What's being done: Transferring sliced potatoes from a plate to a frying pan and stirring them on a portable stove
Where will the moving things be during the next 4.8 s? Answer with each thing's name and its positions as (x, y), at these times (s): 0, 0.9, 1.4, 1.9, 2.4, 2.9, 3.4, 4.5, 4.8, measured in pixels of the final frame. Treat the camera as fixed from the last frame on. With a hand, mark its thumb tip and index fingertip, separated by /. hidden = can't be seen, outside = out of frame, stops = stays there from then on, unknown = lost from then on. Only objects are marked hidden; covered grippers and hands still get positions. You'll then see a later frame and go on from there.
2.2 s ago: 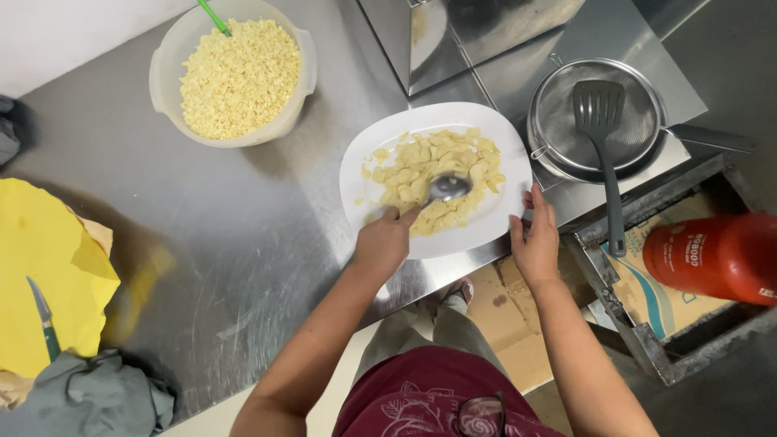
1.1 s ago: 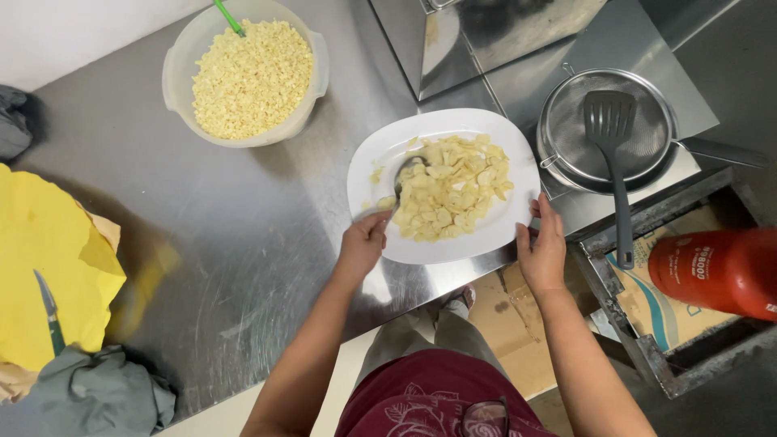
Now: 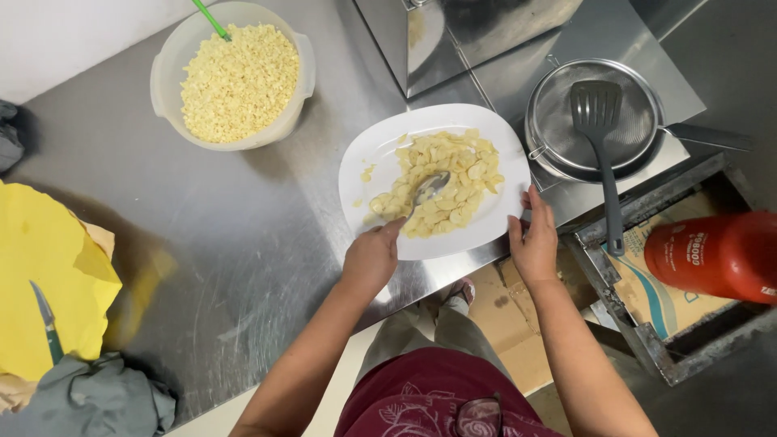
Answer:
metal spoon: (415, 203) (410, 208) (404, 213) (407, 205) (413, 200) (396, 177) (435, 139) (369, 210) (331, 222)
left hand: (393, 239)/(406, 224) (382, 242)/(397, 229) (377, 252)/(389, 235) (382, 245)/(394, 226) (386, 233)/(400, 220) (373, 211)/(387, 199) (411, 165)/(424, 159) (340, 227)/(355, 220) (294, 232)/(308, 229)

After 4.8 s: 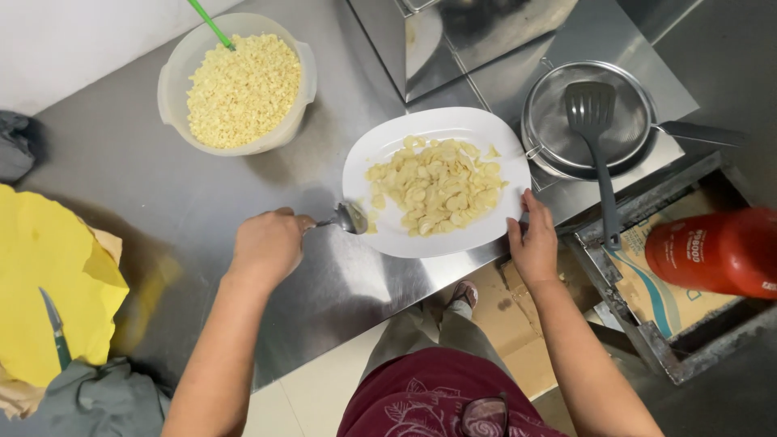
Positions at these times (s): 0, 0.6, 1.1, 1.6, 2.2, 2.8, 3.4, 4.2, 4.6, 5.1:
metal spoon: (333, 222) (349, 222) (377, 217) (369, 202) (382, 190) stops
black slotted spatula: (597, 154) (597, 154) (597, 154) (597, 154) (597, 154) (644, 160) outside outside outside outside
left hand: (296, 232)/(310, 229) (320, 238)/(333, 234) (341, 239)/(355, 233) (341, 220)/(353, 208) (474, 231)/(473, 209) (621, 197)/(628, 194) outside outside outside outside
right hand: (513, 221)/(529, 191) (510, 221)/(527, 191) (517, 235)/(527, 208) (533, 376)/(550, 360) (529, 421)/(542, 410) outside outside outside outside outside

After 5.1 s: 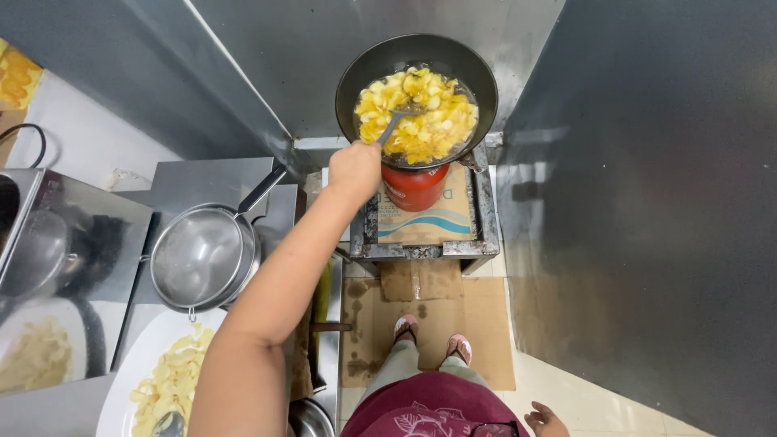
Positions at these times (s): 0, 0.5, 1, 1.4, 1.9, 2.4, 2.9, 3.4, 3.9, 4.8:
black slotted spatula: (390, 129) (376, 151) (365, 159) (391, 136) (402, 100) (395, 137) (366, 145) (382, 152) (401, 117) (371, 146)
left hand: (364, 165)/(373, 158) (339, 184)/(353, 181) (314, 188)/(336, 184) (352, 172)/(366, 162) (375, 144)/(386, 134) (367, 176)/(375, 169) (319, 182)/(342, 169) (337, 186)/(354, 182) (369, 153)/(385, 144) (331, 186)/(352, 171)
right hand: (523, 412)/(530, 400) (525, 405)/(532, 393) (525, 407)/(532, 395) (522, 415)/(530, 405) (523, 426)/(534, 417) (522, 416)/(530, 406) (523, 407)/(531, 395) (523, 409)/(530, 398) (522, 416)/(530, 405) (517, 404)/(524, 393)

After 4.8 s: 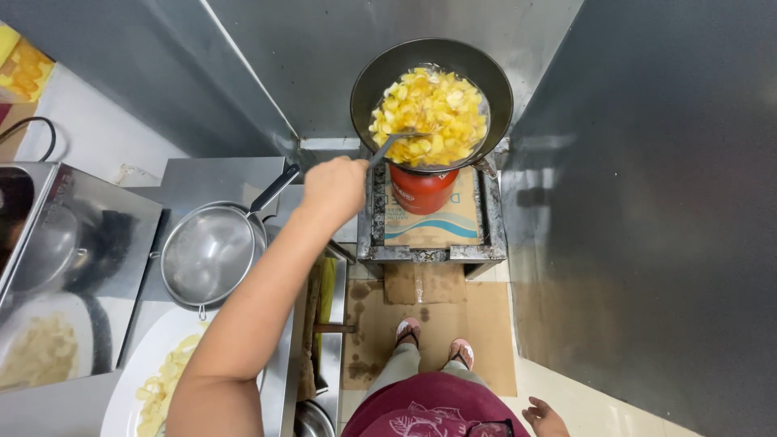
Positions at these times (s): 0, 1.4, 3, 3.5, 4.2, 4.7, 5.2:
black slotted spatula: (386, 146) (421, 131) (396, 123) (405, 132) (231, 280) stops
left hand: (345, 184)/(366, 171) (397, 175)/(398, 162) (399, 196)/(392, 180) (408, 202)/(403, 189) (239, 320)/(245, 313) (232, 399)/(217, 390) outside
right hand: (521, 408)/(528, 397) (526, 418)/(534, 406) (566, 411)/(568, 396) unknown

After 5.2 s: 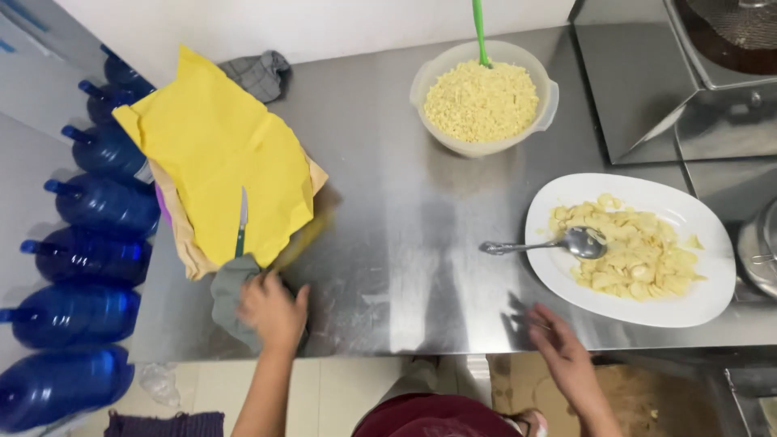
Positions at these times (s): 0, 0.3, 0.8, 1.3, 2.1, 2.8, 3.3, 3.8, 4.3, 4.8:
gray-green cloth: (243, 301) (268, 304) (570, 365) outside outside outside outside outside outside outside
left hand: (305, 290)/(273, 274) (287, 343)/(283, 311) (514, 412)/(538, 387) outside outside outside outside outside outside outside
right hand: (534, 335)/(536, 305) (462, 319)/(461, 288) (550, 374)/(523, 346) outside outside outside outside outside outside outside

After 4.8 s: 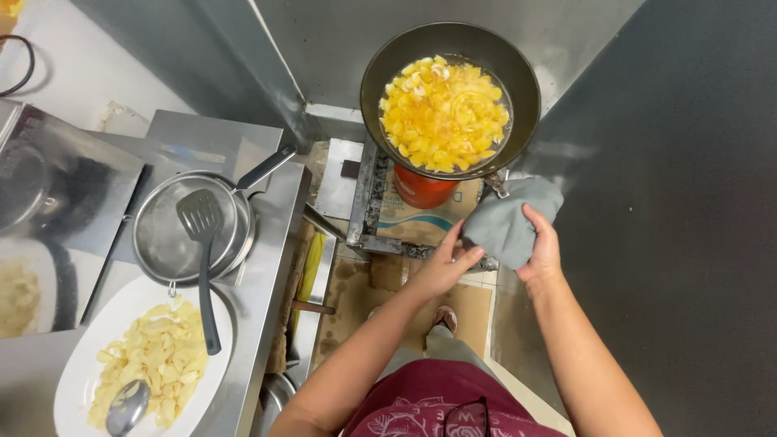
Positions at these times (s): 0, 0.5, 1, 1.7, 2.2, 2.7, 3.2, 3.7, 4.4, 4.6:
black slotted spatula: (204, 257) (204, 257) (204, 257) (204, 257) (204, 257) (204, 256) (227, 202) (388, 166) (426, 99) (432, 93)
gray-green cloth: (512, 221) (513, 209) (506, 213) (502, 214) (503, 209) (505, 206) (500, 211) stops
left hand: (486, 250)/(464, 221) (483, 231)/(478, 220) (481, 234)/(482, 237) (442, 261)/(448, 250) (248, 283)/(241, 258) (234, 305)/(201, 288) (219, 274)/(215, 244) (347, 198)/(355, 197) (393, 148)/(404, 136) (407, 135)/(412, 126)
right hand: (522, 205)/(512, 205) (517, 197)/(535, 184) (504, 185)/(529, 185) (497, 186)/(524, 184) (504, 185)/(521, 183) (508, 181)/(513, 180) (499, 180)/(513, 176) (495, 182)/(507, 175) stops

